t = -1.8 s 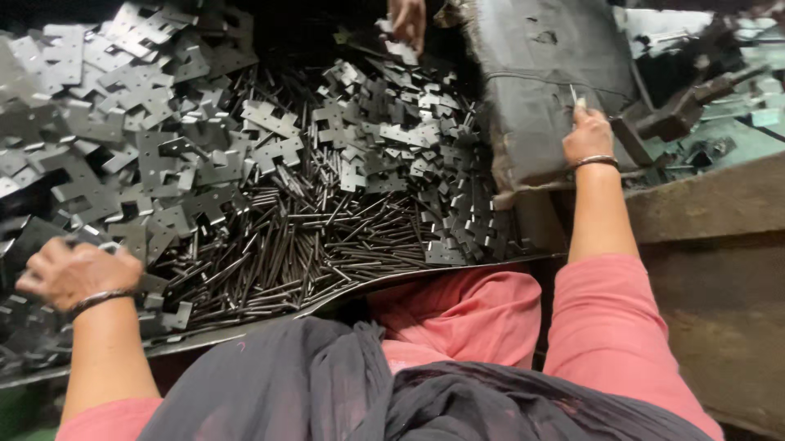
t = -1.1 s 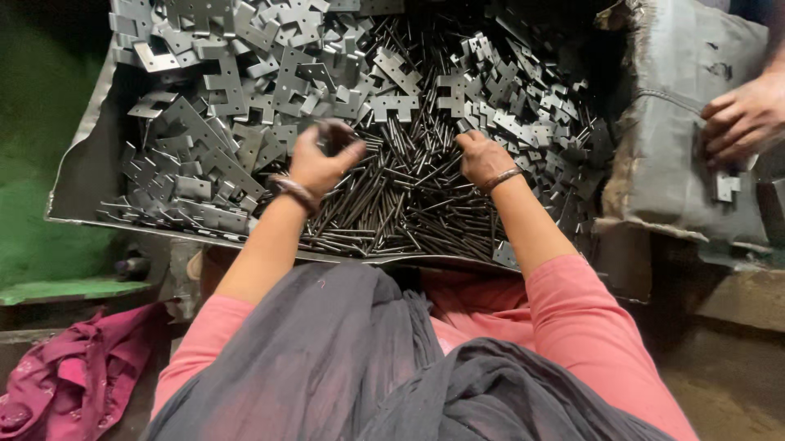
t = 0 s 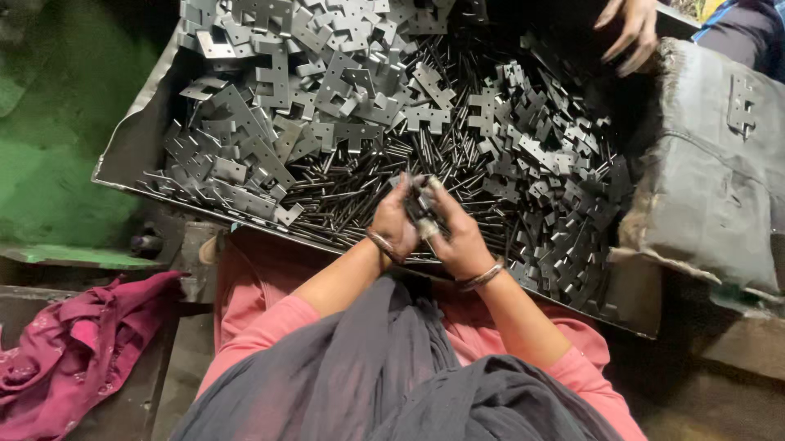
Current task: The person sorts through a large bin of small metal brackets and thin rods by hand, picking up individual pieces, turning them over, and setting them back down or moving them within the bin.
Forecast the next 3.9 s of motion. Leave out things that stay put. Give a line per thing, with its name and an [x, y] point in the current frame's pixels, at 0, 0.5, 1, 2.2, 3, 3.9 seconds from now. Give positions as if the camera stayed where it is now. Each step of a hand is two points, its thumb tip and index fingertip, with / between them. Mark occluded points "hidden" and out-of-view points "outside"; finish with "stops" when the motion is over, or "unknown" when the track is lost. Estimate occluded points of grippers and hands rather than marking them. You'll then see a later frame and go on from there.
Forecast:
notched metal hinge leaf: [411, 196] [630, 166] [715, 196] hidden hidden hidden
notched metal hinge leaf: [426, 208] [652, 169] [727, 201] hidden hidden hidden
notched metal hinge leaf: hidden hidden hidden [345, 139] [484, 180] [766, 222]
notched metal hinge leaf: hidden hidden hidden [526, 193] [499, 180] [782, 229]
left hand: [402, 170]/[426, 172] [374, 158]/[369, 130] [348, 165]/[360, 154] [370, 134]/[375, 143] [340, 153]/[317, 129] [337, 171]/[333, 140]
right hand: [435, 220]/[441, 181] [639, 189]/[669, 160] [617, 170]/[644, 142] [547, 176]/[541, 173] [498, 203]/[497, 174] [607, 205]/[621, 179]

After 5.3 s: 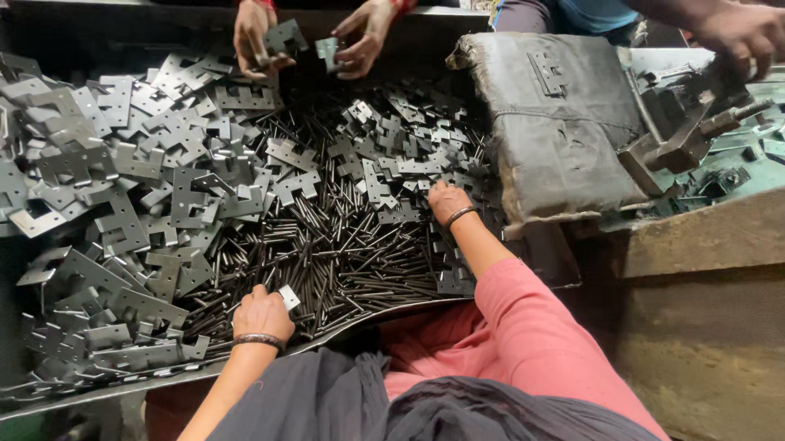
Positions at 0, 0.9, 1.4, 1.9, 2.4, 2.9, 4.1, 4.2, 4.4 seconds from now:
notched metal hinge leaf: [286, 298] [236, 279] [314, 265] [350, 225] [576, 117] [563, 142] hidden hidden hidden
notched metal hinge leaf: hidden [391, 211] [345, 233] [353, 224] [578, 117] [571, 141] hidden hidden hidden
notched metal hinge leaf: hidden hidden hidden hidden hidden [221, 226] [315, 240] [327, 236] [429, 181]
notched metal hinge leaf: hidden hidden hidden hidden hidden [379, 213] [327, 247] [339, 230] [438, 177]
left hand: [277, 316]/[272, 306] [239, 255]/[242, 246] [301, 239]/[325, 223] [292, 234]/[258, 214] [188, 247]/[152, 259] [184, 213]/[214, 211] [327, 231]/[337, 231] [325, 240]/[329, 228] [231, 236]/[179, 238]
right hand: [437, 201]/[434, 189] [422, 203]/[418, 201] [385, 239]/[383, 229] [372, 235]/[360, 214] [588, 138]/[597, 115] [387, 231]/[378, 201] [345, 262]/[331, 231] [356, 246]/[342, 218] [444, 191]/[443, 161]

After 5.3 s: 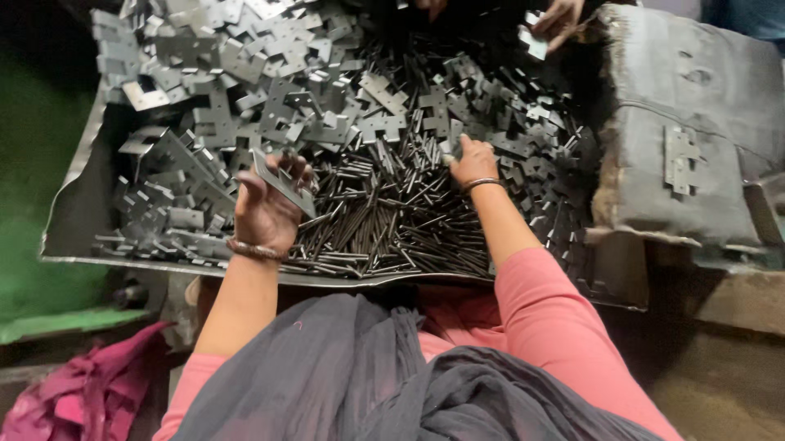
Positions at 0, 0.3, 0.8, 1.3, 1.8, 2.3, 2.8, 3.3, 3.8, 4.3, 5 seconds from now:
notched metal hinge leaf: [285, 184] [338, 175] [328, 167] [371, 194] [582, 159] [675, 151] [675, 151] [675, 151] hidden hidden hidden
notched metal hinge leaf: [454, 140] [448, 163] [471, 170] [387, 205] [591, 161] [686, 152] [686, 152] [686, 152] hidden hidden hidden
notched metal hinge leaf: hidden hidden hidden hidden hidden [319, 169] [296, 142] [347, 160] [323, 234] [283, 252] [498, 177]
notched metal hinge leaf: hidden hidden hidden hidden hidden hidden [430, 168] [440, 193] [290, 241] [285, 250] [511, 175]
bunch of metal hinge leaves: hidden hidden hidden hidden hidden hidden hidden hidden hidden [221, 178] [262, 200]
left hand: [280, 180]/[286, 168] [352, 187]/[332, 171] [363, 163]/[365, 167] [391, 176]/[390, 180] [292, 185]/[273, 162] [280, 153]/[274, 149] [324, 161]/[329, 143] [355, 173]/[358, 165] [353, 195]/[376, 188] [250, 211]/[255, 200] [251, 205]/[252, 185]
right hand: [446, 160]/[461, 137] [462, 176]/[465, 153] [488, 181]/[487, 161] [416, 218]/[409, 182] [554, 191]/[570, 161] [567, 145]/[577, 120] [441, 181]/[443, 148] [532, 178]/[514, 181] [400, 224]/[389, 192] [445, 207]/[441, 179] [517, 203]/[515, 179]

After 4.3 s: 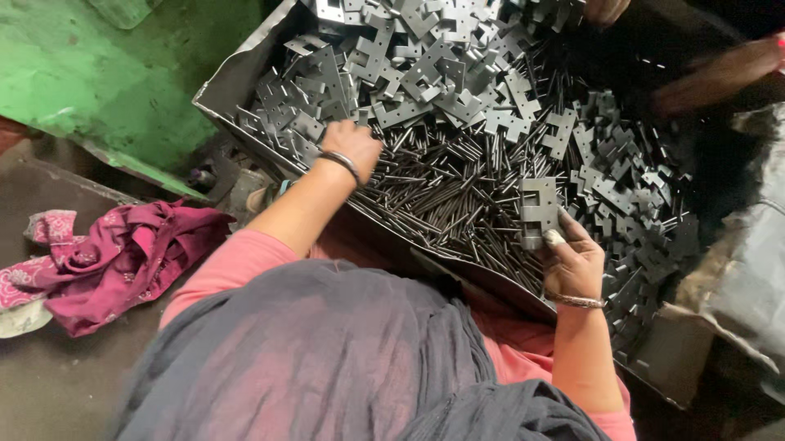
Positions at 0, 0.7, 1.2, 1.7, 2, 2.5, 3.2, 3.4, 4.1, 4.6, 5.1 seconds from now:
notched metal hinge leaf: [534, 212] [762, 226] outside outside outside hidden hidden hidden hidden hidden hidden
notched metal hinge leaf: [547, 211] outside outside outside outside hidden hidden hidden hidden hidden hidden
bunch of metal hinge leaves: [350, 125] [379, 159] [427, 188] [434, 192] stops
left hand: [363, 164]/[369, 156] [366, 159]/[374, 142] [420, 158]/[413, 149] [400, 173]/[407, 158] [437, 165]/[438, 156] [394, 203]/[396, 192] [395, 210]/[394, 196] [400, 207]/[397, 197] [400, 201]/[398, 187] [404, 195]/[403, 179] [408, 180]/[402, 172]
right hand: [548, 234]/[553, 206] [621, 259]/[625, 236] outside [597, 281]/[660, 261] [614, 300]/[652, 284] [634, 298]/[655, 285] [644, 309]/[648, 295] [630, 315]/[633, 303] [676, 263]/[688, 259] [599, 235]/[605, 216] [630, 276]/[634, 270]

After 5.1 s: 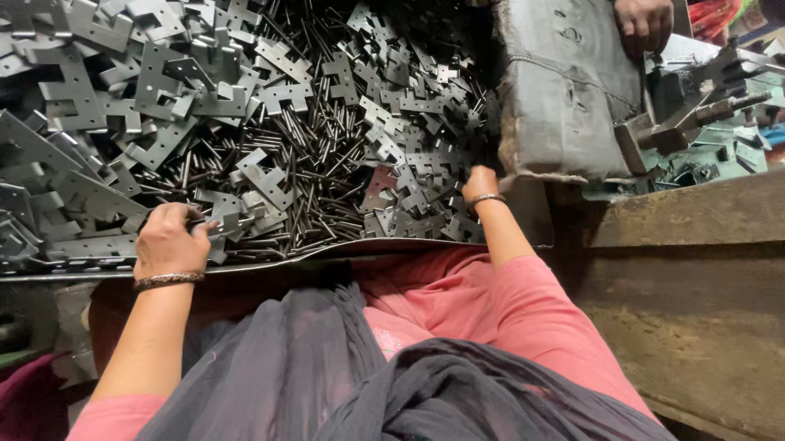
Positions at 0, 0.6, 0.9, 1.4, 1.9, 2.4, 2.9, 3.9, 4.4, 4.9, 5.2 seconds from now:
notched metal hinge leaf: hidden [140, 159] [125, 156] [298, 175] [233, 191] [297, 246] [473, 132] [565, 120] stops
notched metal hinge leaf: hidden [385, 188] [393, 200] [425, 200] [381, 205] [301, 244] [482, 129] [573, 120] stops
notched metal hinge leaf: hidden hidden hidden hidden hidden hidden hidden [193, 178] [307, 217] [293, 216] [308, 213]
notched metal hinge leaf: hidden hidden hidden hidden hidden hidden hidden hidden [383, 216] [399, 192] [427, 201]
left hand: [209, 219]/[196, 215] [62, 165]/[83, 150] [38, 127]/[61, 94] [290, 181]/[285, 166] [252, 172]/[249, 152] [275, 204]/[314, 198] [278, 208]/[262, 176] [170, 154]/[210, 161] [301, 221]/[298, 210] [301, 229]/[285, 213] [297, 243]/[302, 221]
right hand: [468, 181]/[469, 174] [404, 196]/[395, 186] [416, 202]/[406, 182] [441, 203]/[435, 188] [391, 206]/[387, 190] [329, 252]/[297, 233] [485, 161]/[482, 125] [358, 215]/[353, 202] [388, 230]/[384, 207] [409, 179]/[409, 172] [437, 185]/[432, 180]

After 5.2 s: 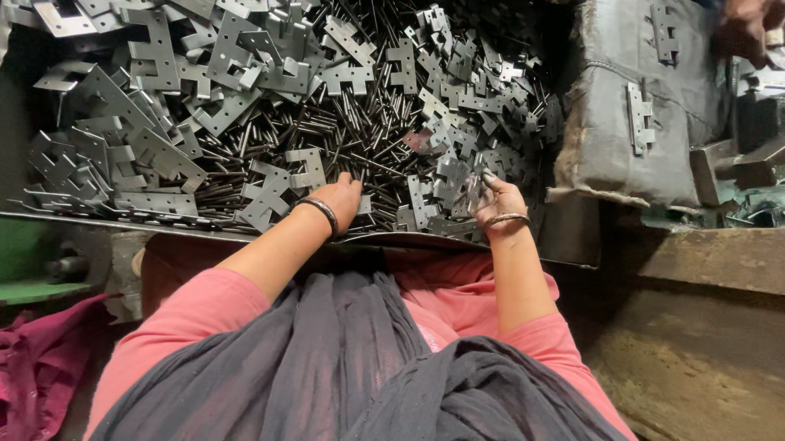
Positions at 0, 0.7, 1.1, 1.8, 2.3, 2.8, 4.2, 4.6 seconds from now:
notched metal hinge leaf: [357, 186] [346, 194] [400, 185] [683, 121] [673, 132] stops
notched metal hinge leaf: [473, 190] [389, 159] [410, 180] [685, 122] [684, 134] stops
notched metal hinge leaf: hidden hidden hidden [303, 167] [235, 116] [379, 168] [628, 95] [646, 113]
notched metal hinge leaf: hidden hidden hidden hidden [424, 187] [442, 151] [642, 98] [661, 115]
left hand: [342, 214]/[350, 193] [357, 182]/[363, 160] [388, 193]/[376, 171] [289, 144]/[281, 136] [204, 69]/[217, 45] [384, 172]/[384, 171] [306, 181]/[286, 125] [315, 152]/[304, 138]
right hand: [486, 175]/[482, 170] [400, 169]/[398, 133] [415, 195]/[413, 160] [674, 152]/[693, 119] [418, 199]/[438, 174] [442, 191]/[445, 168] [632, 125]/[667, 86] [581, 133]/[587, 103]

